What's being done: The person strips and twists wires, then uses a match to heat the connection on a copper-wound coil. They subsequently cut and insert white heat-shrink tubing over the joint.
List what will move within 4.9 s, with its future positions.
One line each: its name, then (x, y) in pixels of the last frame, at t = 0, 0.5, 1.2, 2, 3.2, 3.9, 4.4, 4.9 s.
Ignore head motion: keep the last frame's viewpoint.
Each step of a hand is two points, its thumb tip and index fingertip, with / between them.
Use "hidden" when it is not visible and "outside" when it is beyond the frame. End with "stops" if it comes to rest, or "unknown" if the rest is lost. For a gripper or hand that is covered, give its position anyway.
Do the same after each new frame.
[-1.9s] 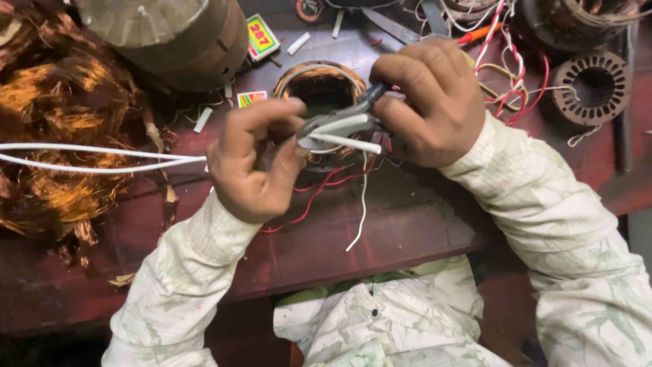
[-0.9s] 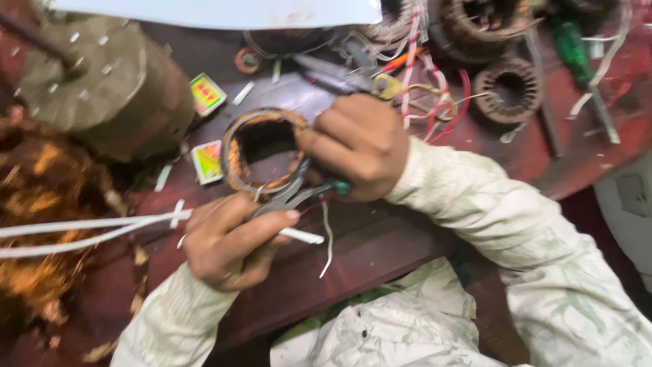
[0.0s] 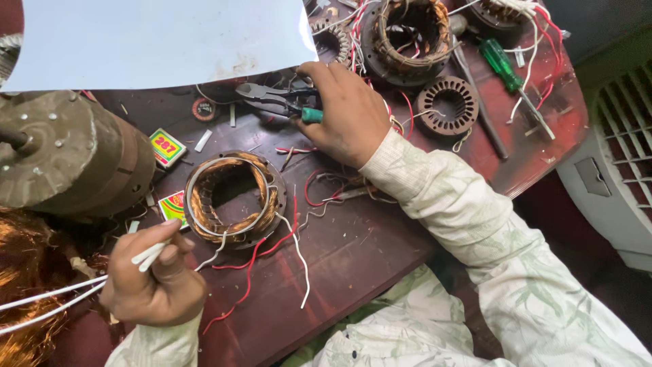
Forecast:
green-handled cutting pliers: (283, 102) (283, 109) (299, 112) stops
long white sleeving tube: (66, 296) (74, 288) (79, 291) (85, 264) (115, 279) (115, 277) (99, 285) (97, 292)
bunch of short white sleeve pieces: (149, 255) (220, 264) (225, 253) (231, 239) (236, 247) hidden hidden (237, 247)
left hand: (173, 243)/(168, 225) (215, 245)/(216, 230) (231, 237)/(239, 217) (217, 231)/(222, 222) (238, 249)/(204, 247) (226, 247)/(192, 248) (237, 251)/(206, 233) (253, 241)/(216, 234)
right hand: (302, 121)/(303, 71) (303, 139)/(297, 82) (272, 256)/(246, 254) (276, 240)/(256, 243) (258, 250)/(244, 233) (263, 241)/(234, 237) (267, 246)/(238, 245) (263, 250)/(249, 228)

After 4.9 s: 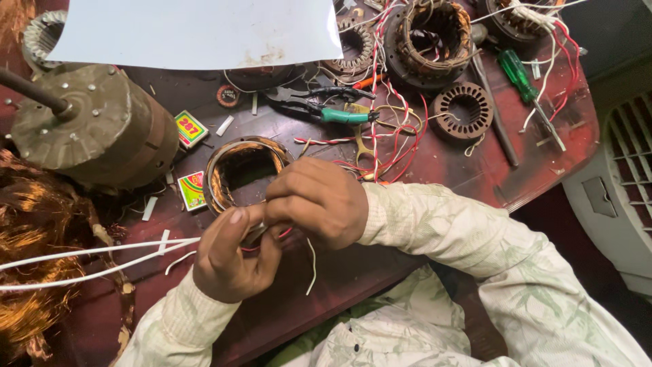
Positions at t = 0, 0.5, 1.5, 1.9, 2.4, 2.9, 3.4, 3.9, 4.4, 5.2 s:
green-handled cutting pliers: (320, 107) (320, 107) (314, 84) (288, 140) (275, 164) (269, 166) (272, 177) (270, 176) (272, 188) (291, 196)
long white sleeving tube: (117, 257) (108, 251) (63, 271) (75, 271) (103, 274) (104, 267) (115, 266) (113, 270) (117, 271) (135, 259)
bunch of short white sleeve pieces: (255, 228) (272, 211) (145, 164) (149, 164) (191, 181) (199, 193) (222, 196) (221, 194) (223, 199) (264, 238)
left hand: (268, 225)/(238, 212) (260, 212)/(263, 188) (173, 170)/(178, 159) (176, 175)/(185, 165) (214, 191)/(219, 182) (221, 196)/(222, 186) (246, 201)/(242, 190) (236, 200)/(243, 189) (237, 207)/(245, 195) (268, 228)/(274, 220)
right hand: (279, 233)/(269, 210) (284, 211)/(284, 199) (319, 100)/(334, 87) (285, 169)/(301, 144) (302, 150)/(296, 143) (301, 156)/(283, 143) (298, 173)/(279, 155) (299, 168)/(280, 150) (297, 175)/(282, 154) (320, 195)/(291, 156)

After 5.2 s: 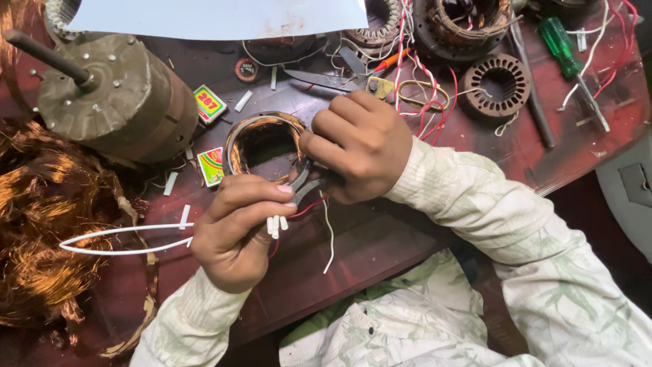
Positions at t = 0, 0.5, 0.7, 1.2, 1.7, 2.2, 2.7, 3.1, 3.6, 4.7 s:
green-handled cutting pliers: (306, 180) (308, 181) (307, 185) (292, 182) (291, 179) (296, 200) (304, 195) (313, 199) (310, 204) (269, 188)
long white sleeving tube: (148, 239) (154, 236) (158, 232) (124, 241) (134, 240) (144, 251) (150, 259) (154, 261) (149, 261) (119, 256)
bunch of short white sleeve pieces: (276, 223) (283, 227) (281, 235) (244, 193) (256, 198) (267, 212) (274, 219) (284, 218) (285, 225) (219, 207)
left hand: (281, 213)/(287, 205) (282, 212)/(291, 205) (281, 219)/(287, 212) (254, 204)/(264, 193) (257, 211)/(278, 203) (259, 222)/(284, 225) (272, 229)/(289, 221) (278, 234)/(296, 232) (275, 236)/(294, 235) (235, 209)/(241, 202)
right hand: (335, 181)/(307, 139) (326, 176)/(310, 146) (325, 173)/(305, 138) (317, 168)/(311, 158) (317, 177)/(295, 160) (319, 187)/(310, 174) (313, 180)/(292, 156) (320, 200)/(297, 170) (313, 191)/(288, 170) (297, 188)/(284, 168)

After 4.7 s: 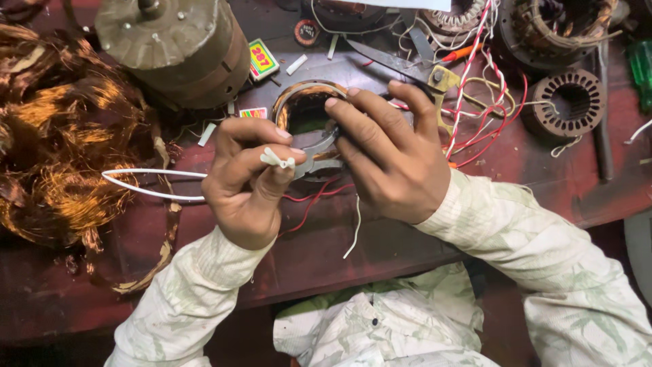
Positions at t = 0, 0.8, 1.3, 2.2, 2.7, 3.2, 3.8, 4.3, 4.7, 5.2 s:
green-handled cutting pliers: (324, 151) (335, 157) (333, 157) (346, 171) (343, 176) (393, 71) (384, 78) (390, 95) (387, 102) (387, 102)
long white sleeving tube: (173, 186) (179, 182) (179, 173) (175, 194) (177, 210) (134, 205) (155, 180) (161, 163) stops
bunch of short white sleeve pieces: (276, 159) (295, 187) (295, 164) (333, 199) (302, 188) (223, 78) (230, 86) (222, 96) (268, 116) (337, 181)
left hand: (293, 164)/(297, 158) (300, 184)/(300, 166) (304, 167)/(295, 153) (326, 195)/(323, 179) (303, 180)/(300, 167) (227, 85)/(215, 84) (234, 98)/(228, 89) (235, 105)/(235, 94) (280, 131)/(278, 113) (340, 190)/(342, 170)
right hand: (351, 157)/(344, 133) (355, 163)/(352, 144) (353, 175)/(350, 149) (345, 185)/(355, 134) (344, 156)/(358, 143) (398, 85)/(413, 48) (390, 103)/(403, 59) (392, 98)/(399, 62) (329, 179)/(340, 149) (322, 209)/(329, 155)

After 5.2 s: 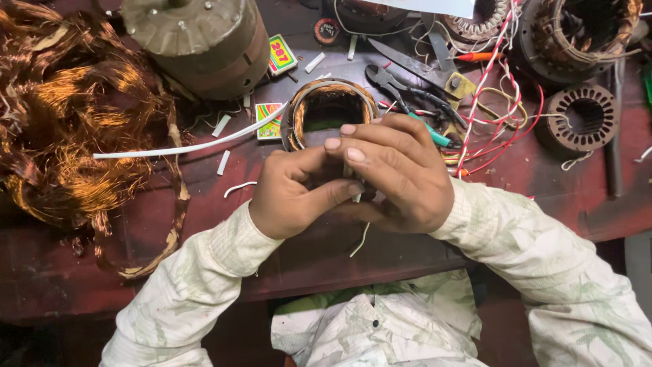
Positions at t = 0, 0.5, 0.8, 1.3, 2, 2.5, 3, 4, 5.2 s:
bunch of short white sleeve pieces: (352, 178) (359, 169) (361, 189) (356, 176) (313, 146) (268, 119) (220, 94) (276, 130) (284, 138)
red coil lead wire: (313, 214) (313, 214) (313, 214) (313, 214) (313, 214) (313, 214) (313, 214) (331, 173) (344, 163)
left hand: (353, 188)/(356, 168) (353, 186)/(362, 170) (355, 188)/(365, 175) (355, 182)/(367, 172) (332, 165)/(333, 148) (281, 132)/(289, 117) (240, 106)/(241, 96) (291, 142)/(284, 123) (302, 151)/(292, 128)
right hand: (335, 206)/(351, 150) (338, 207)/(363, 134) (336, 212)/(348, 155) (342, 203)/(354, 150) (374, 182)/(418, 116) (422, 166)/(426, 168) (330, 253)/(301, 239) (362, 195)/(349, 180) (376, 186)/(359, 168)

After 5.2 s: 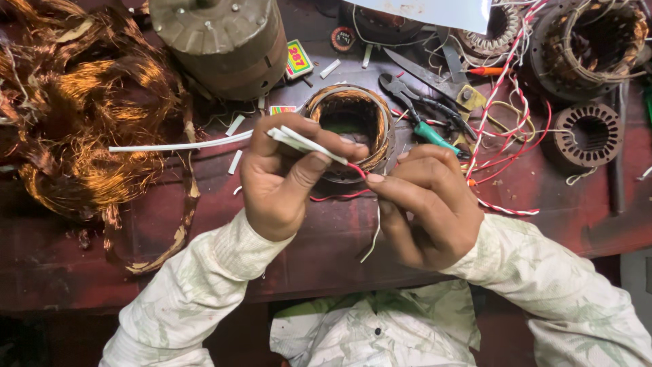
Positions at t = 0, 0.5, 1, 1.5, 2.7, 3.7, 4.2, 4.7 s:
bunch of short white sleeve pieces: (304, 144) (306, 157) (317, 160) (287, 161) (294, 194) (267, 188) (280, 186) (274, 188)
single short white sleeve: hidden hidden hidden (322, 217) (321, 191) (316, 185) (320, 168) (326, 175)
red coil lead wire: (359, 171) (355, 188) (362, 185) (381, 213) (368, 202) (361, 193) (361, 182) (363, 185)
left hand: (320, 157)/(311, 135) (323, 169)/(322, 151) (334, 171)/(337, 154) (312, 181)/(310, 170) (352, 206)/(356, 172) (340, 201)/(329, 173) (336, 177)/(335, 159) (333, 181)/(328, 164)
right hand: (389, 195)/(377, 176) (376, 189)/(370, 177) (362, 191)/(373, 179) (370, 182)/(386, 174) (368, 212)/(369, 199) (364, 200)/(371, 179) (367, 193)/(378, 172) (369, 190)/(381, 179)

